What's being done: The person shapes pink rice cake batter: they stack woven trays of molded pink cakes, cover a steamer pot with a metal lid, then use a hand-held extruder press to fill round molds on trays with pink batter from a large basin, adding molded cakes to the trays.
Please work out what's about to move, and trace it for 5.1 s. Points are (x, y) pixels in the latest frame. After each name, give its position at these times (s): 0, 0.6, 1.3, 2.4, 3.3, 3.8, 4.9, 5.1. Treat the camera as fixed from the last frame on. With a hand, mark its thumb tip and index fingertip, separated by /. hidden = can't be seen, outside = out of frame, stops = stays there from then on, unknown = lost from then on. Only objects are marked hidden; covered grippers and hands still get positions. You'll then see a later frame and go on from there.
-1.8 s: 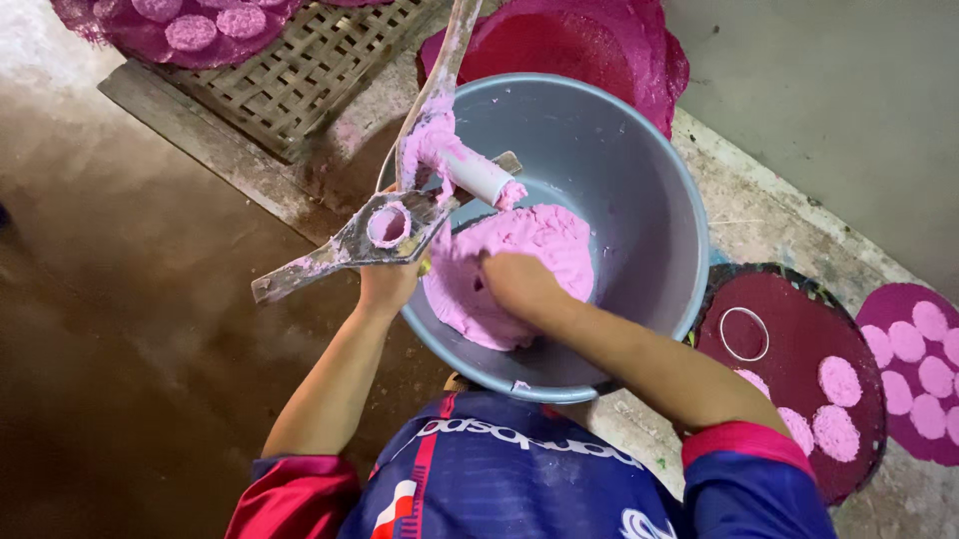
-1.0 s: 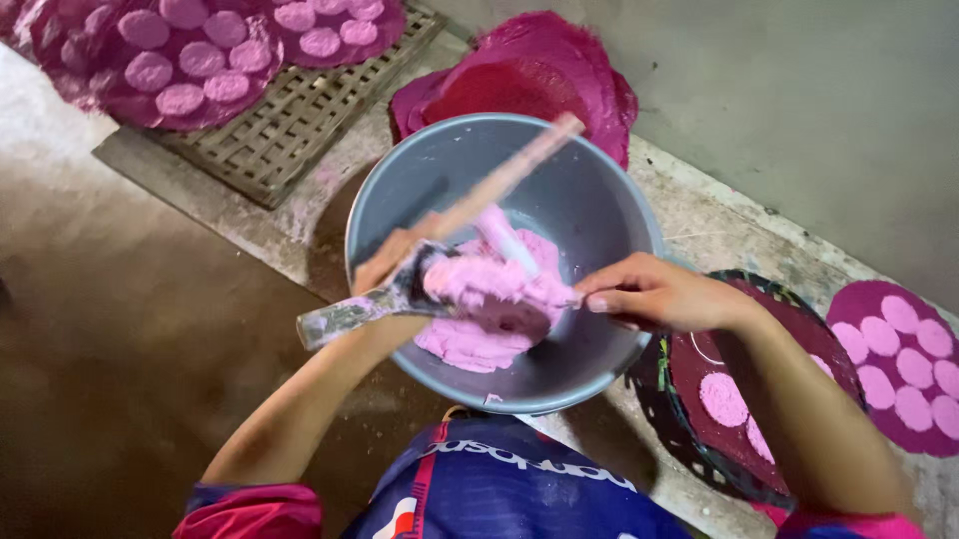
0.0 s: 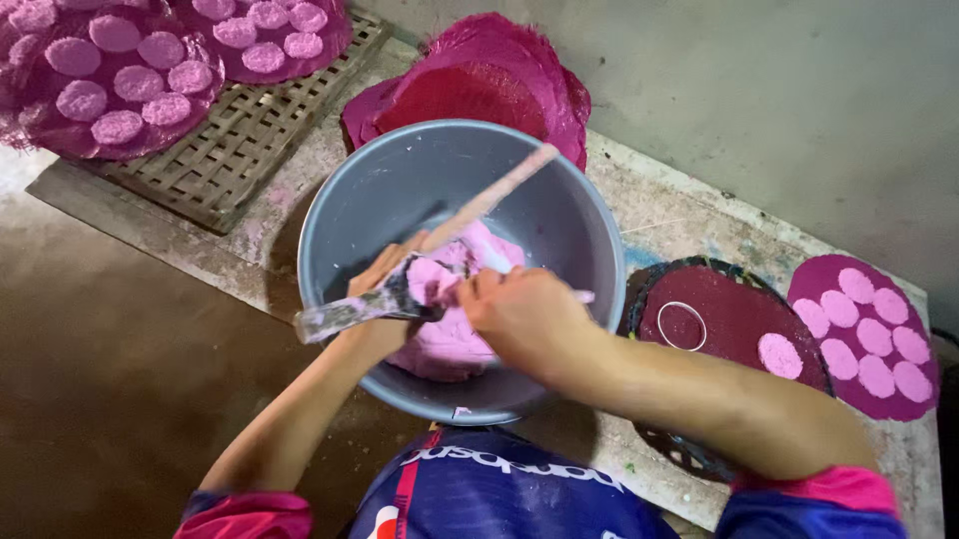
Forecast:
wooden extruder press with brass nozzle: (426, 269) (425, 264) (384, 248) (358, 241) (373, 221) (307, 252) (677, 416) (727, 470)
wooden spatula stick: (494, 292) (490, 282) (494, 289) (497, 175) (496, 214) (477, 272) (488, 298) (488, 298)
left hand: (434, 304)/(425, 239) (439, 297)/(441, 246) (397, 268)/(384, 227) (352, 296)/(365, 270) (387, 293)/(385, 223) (327, 304)/(322, 242) (653, 443)/(658, 419) (693, 485)/(701, 462)
right hand: (491, 313)/(486, 298) (487, 303)/(482, 286) (530, 315)/(522, 296) (563, 213)/(546, 178) (549, 247)/(541, 213) (494, 293)/(486, 267) (783, 504)/(765, 403) outside/(804, 454)

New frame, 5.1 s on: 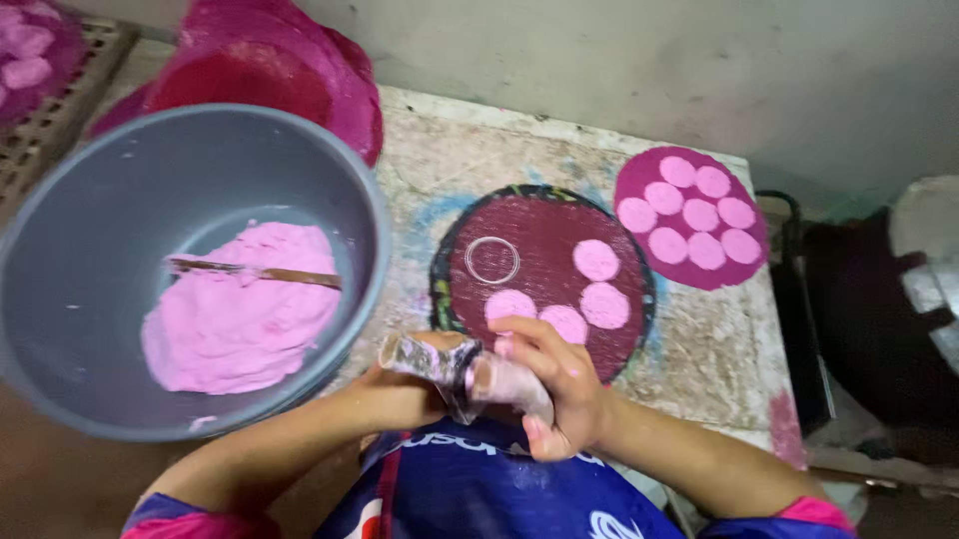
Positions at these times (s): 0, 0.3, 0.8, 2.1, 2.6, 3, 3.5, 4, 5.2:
wooden extruder press with brass nozzle: (477, 374) (531, 340) (672, 342) (733, 384) (637, 419) (699, 399) (756, 392) (714, 399) (543, 327)
round woven tray with maroon liner: (544, 287) (544, 287) (529, 292) (525, 269) (520, 222) (541, 267) (559, 306) stops
white ring mold: (491, 259) (491, 259) (491, 259) (491, 259) (491, 259) (491, 259) (491, 259) (526, 355) (523, 347)
left hand: (475, 398)/(481, 374) (540, 381)/(543, 345) (450, 255)/(453, 251) (465, 318)/(466, 306) (450, 297)/(451, 277) (467, 338)/(471, 317) (518, 360)/(495, 285) (531, 392)/(523, 309) (465, 240)/(477, 243)
right hand: (517, 420)/(501, 337) (616, 422)/(566, 339) (695, 447)/(640, 377) (672, 425)/(681, 395) (647, 487)/(612, 468) (683, 444)/(655, 421) (698, 446)/(694, 399) (668, 468)/(667, 410) (594, 360)/(588, 423)

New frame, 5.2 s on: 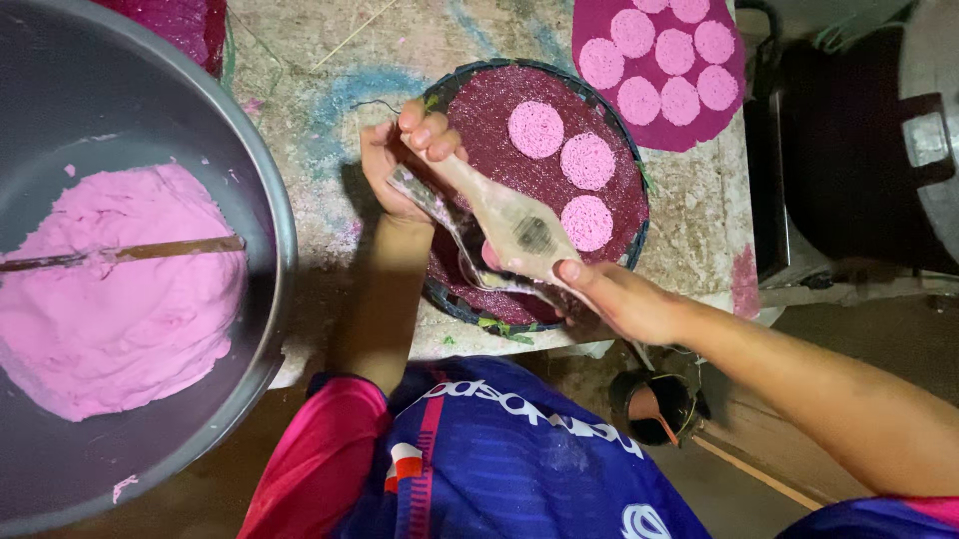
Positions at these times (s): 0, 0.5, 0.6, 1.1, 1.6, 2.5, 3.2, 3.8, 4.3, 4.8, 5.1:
wooden extruder press with brass nozzle: (506, 232) (521, 219) (510, 217) (518, 213) (508, 213) (718, 271) (585, 231) (557, 189) (538, 174) (551, 163) (542, 157)
white ring mold: (482, 264) (482, 264) (482, 264) (482, 264) (482, 264) (526, 196) (538, 213) stops
left hand: (386, 130)/(403, 134) (421, 109)/(436, 120) (406, 103)/(422, 117) (411, 107)/(432, 121) (379, 87)/(433, 93) (515, 231)/(521, 141) (484, 89)/(561, 95) (456, 90)/(473, 116) (437, 54)/(458, 85) (458, 56)/(476, 81) (439, 40)/(477, 64)
right hand: (570, 264)/(565, 322) (574, 255)/(579, 293) (558, 255)/(556, 283) (568, 250)/(570, 286) (555, 258)/(543, 251) (736, 347)/(678, 289) (644, 252)/(607, 287) (605, 208)/(610, 248) (579, 198)/(581, 225) (596, 185)/(605, 215) (582, 186)/(579, 207)

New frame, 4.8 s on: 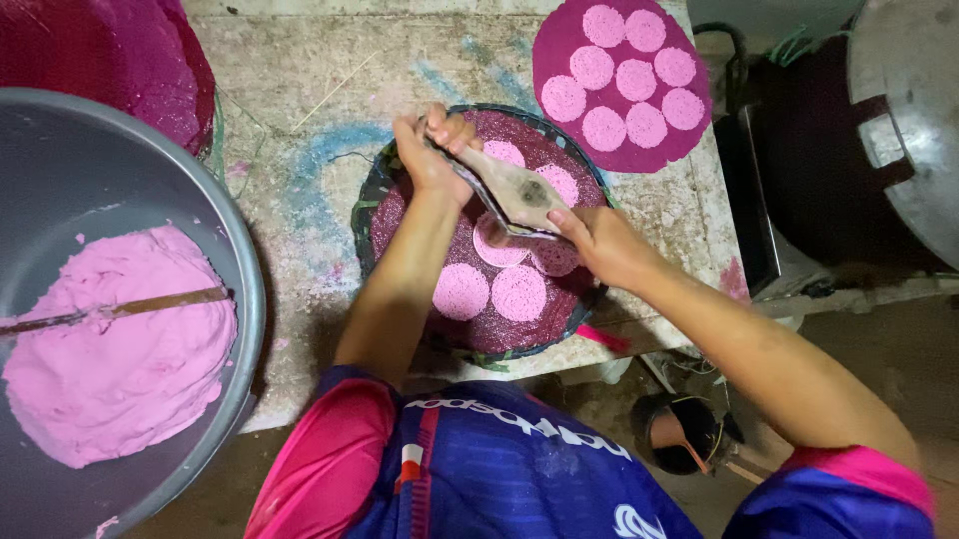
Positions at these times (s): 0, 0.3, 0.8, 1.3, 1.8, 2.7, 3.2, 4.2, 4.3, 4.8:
wooden extruder press with brass nozzle: (512, 195) (502, 190) (605, 213) (619, 234) (644, 239) (490, 424) (205, 448) outside outside outside
wooden spatula stick: (112, 310) (112, 310) (112, 310) (112, 310) (112, 310) (112, 310) (112, 310) (55, 240) (53, 245) (41, 277)
white ring mold: (501, 240) (501, 240) (502, 236) (499, 233) (495, 225) (399, 193) stops
left hand: (414, 106)/(433, 127) (391, 95)/(427, 112) (468, 247)/(472, 214) (474, 235)/(470, 201) (513, 245)/(482, 178) (502, 472)/(514, 417) (201, 501)/(209, 459) outside outside outside
right hand: (556, 212)/(574, 240) (544, 214)/(549, 234) (646, 282)/(598, 266) (659, 301)/(614, 281) (676, 303)/(629, 287) (567, 371)/(557, 337) (411, 468)/(425, 398) (69, 247)/(71, 231) (47, 281)/(67, 265) (168, 351)/(180, 338)

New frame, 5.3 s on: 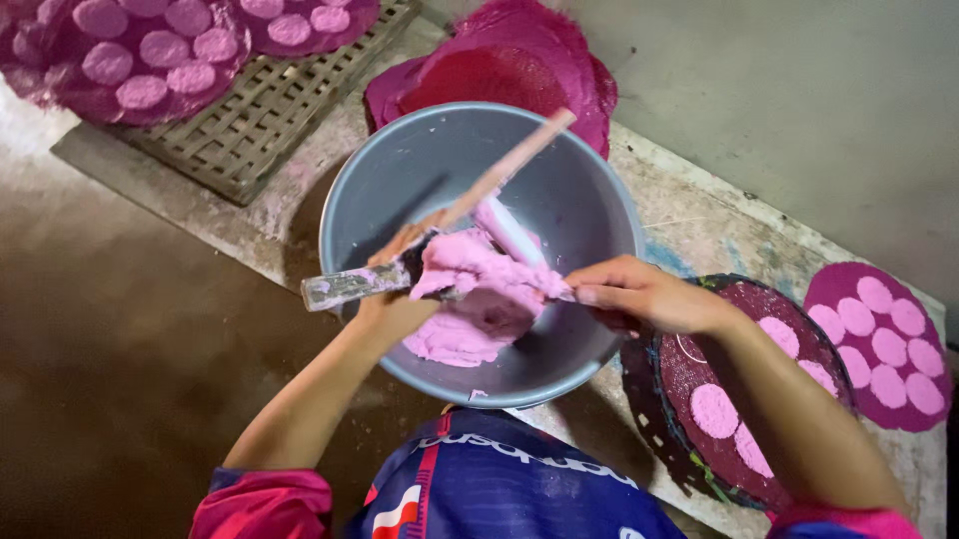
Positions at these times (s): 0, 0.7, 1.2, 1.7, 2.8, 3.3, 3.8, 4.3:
wooden extruder press with brass nozzle: (435, 252) (432, 264) (405, 228) (415, 207) (632, 427) (756, 433) (956, 521) outside
wooden spatula stick: (517, 279) (536, 286) (469, 230) (484, 244) (446, 333) stops
round woven tray with maroon liner: (752, 392) (752, 392) (752, 392) (752, 392) (752, 392) (752, 392) (718, 397) (742, 407)
white ring mold: (695, 341) (695, 341) (695, 341) (695, 341) (695, 341) (695, 341) (695, 341) (692, 414)
left hand: (456, 288)/(434, 212) (449, 284)/(439, 240) (430, 252)/(422, 224) (432, 239)/(411, 193) (629, 429)/(614, 396) (742, 469)/(758, 429) (638, 347)/(638, 322) (678, 446)/(695, 367)
right hand: (582, 293)/(563, 298) (571, 319)/(555, 299) (526, 283)/(515, 246) (511, 276)/(505, 254) (731, 535)/(723, 415) outside/(750, 455) outside/(870, 519) outside/(881, 538)

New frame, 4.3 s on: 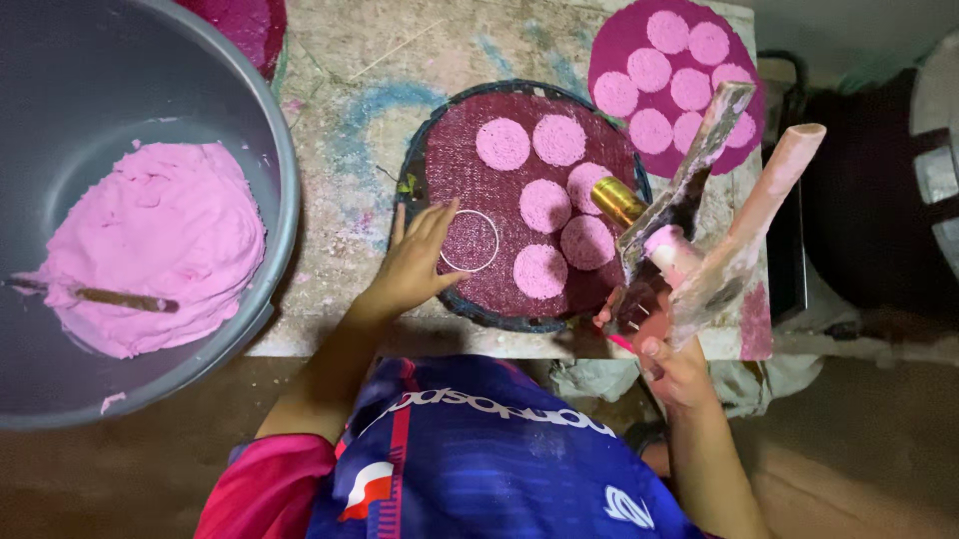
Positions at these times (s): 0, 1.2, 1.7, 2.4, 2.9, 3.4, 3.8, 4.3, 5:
wooden extruder press with brass nozzle: (686, 258) (639, 283) (516, 291) (498, 243) (477, 219) (497, 216) (484, 219) (642, 279) (640, 284)
white ring mold: (468, 241) (475, 260) stops
left hand: (473, 276)/(453, 191) (476, 301)/(463, 216) (392, 163)/(474, 164) (401, 154)/(416, 169) (376, 117)/(398, 136) (401, 118)/(424, 132) (383, 120)/(416, 126) (475, 297)/(505, 276) (476, 305)/(470, 219)
right hand: (646, 345)/(633, 284) (606, 370)/(598, 317) (585, 320)/(537, 351) (546, 271)/(557, 320) (514, 255)/(520, 276) (540, 246)/(553, 289) (525, 261)/(522, 271) (657, 354)/(609, 310) (658, 357)/(619, 308)

